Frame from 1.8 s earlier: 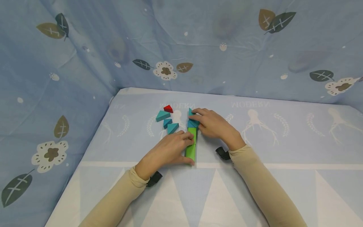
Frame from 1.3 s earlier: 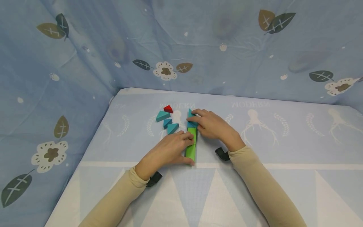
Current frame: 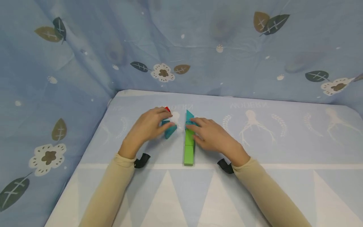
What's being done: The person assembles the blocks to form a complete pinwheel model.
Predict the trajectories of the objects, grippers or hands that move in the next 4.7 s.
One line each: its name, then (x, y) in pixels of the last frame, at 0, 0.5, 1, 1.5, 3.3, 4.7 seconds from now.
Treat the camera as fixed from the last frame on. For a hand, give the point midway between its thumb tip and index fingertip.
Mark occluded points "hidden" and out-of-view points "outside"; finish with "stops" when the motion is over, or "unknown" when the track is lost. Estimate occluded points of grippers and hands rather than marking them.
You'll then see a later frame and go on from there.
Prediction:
small red triangular block: (168, 109) (167, 110) (171, 113) (174, 114) (184, 119) (184, 118)
left hand: (172, 122) (167, 109) (171, 114) (173, 114) (182, 119) (182, 119)
right hand: (188, 131) (184, 152) stops

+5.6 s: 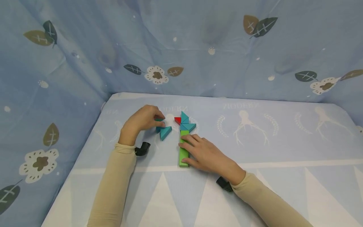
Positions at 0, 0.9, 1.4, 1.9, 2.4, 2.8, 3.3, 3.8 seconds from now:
teal triangular block: (159, 119) (161, 118) (161, 118) (158, 119) (156, 119) (163, 122) (167, 122) (170, 123)
small blue triangular block: (158, 129) (156, 134) (154, 136) stops
left hand: (163, 123) (161, 132) (162, 136) (154, 124) (150, 118) (158, 121) (162, 122) (166, 122)

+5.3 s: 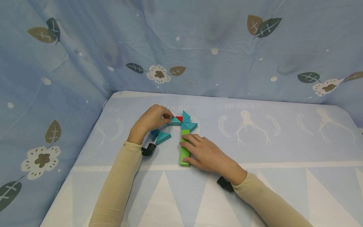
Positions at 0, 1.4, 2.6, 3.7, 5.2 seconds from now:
small blue triangular block: (154, 134) (160, 134) (162, 133) (170, 129) (176, 126)
teal triangular block: (163, 137) (163, 141) (157, 147) (158, 144) hidden
left hand: (171, 120) (167, 134) (159, 138) (167, 138) (172, 138)

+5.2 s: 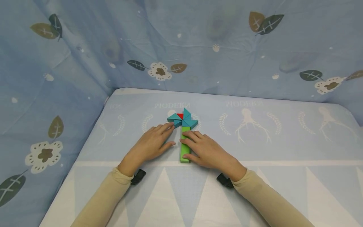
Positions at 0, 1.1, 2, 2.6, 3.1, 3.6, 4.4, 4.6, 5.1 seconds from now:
teal triangular block: hidden hidden (157, 142) (165, 140) (166, 139) (171, 137) (174, 136) (176, 136) (179, 131)
left hand: (173, 135) (174, 136) (154, 144) (161, 141) (162, 140) (166, 141) (169, 144) (170, 146) (174, 142)

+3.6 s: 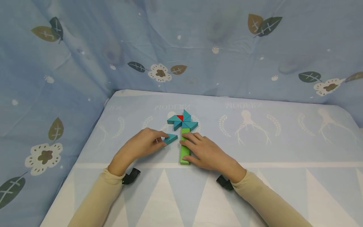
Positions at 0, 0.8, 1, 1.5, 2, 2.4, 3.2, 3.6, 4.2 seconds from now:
teal triangular block: (171, 139) (174, 138) (176, 137) (179, 133) stops
left hand: (166, 142) (168, 146) (170, 147) (174, 144) (174, 143) (175, 142) (176, 140) unknown

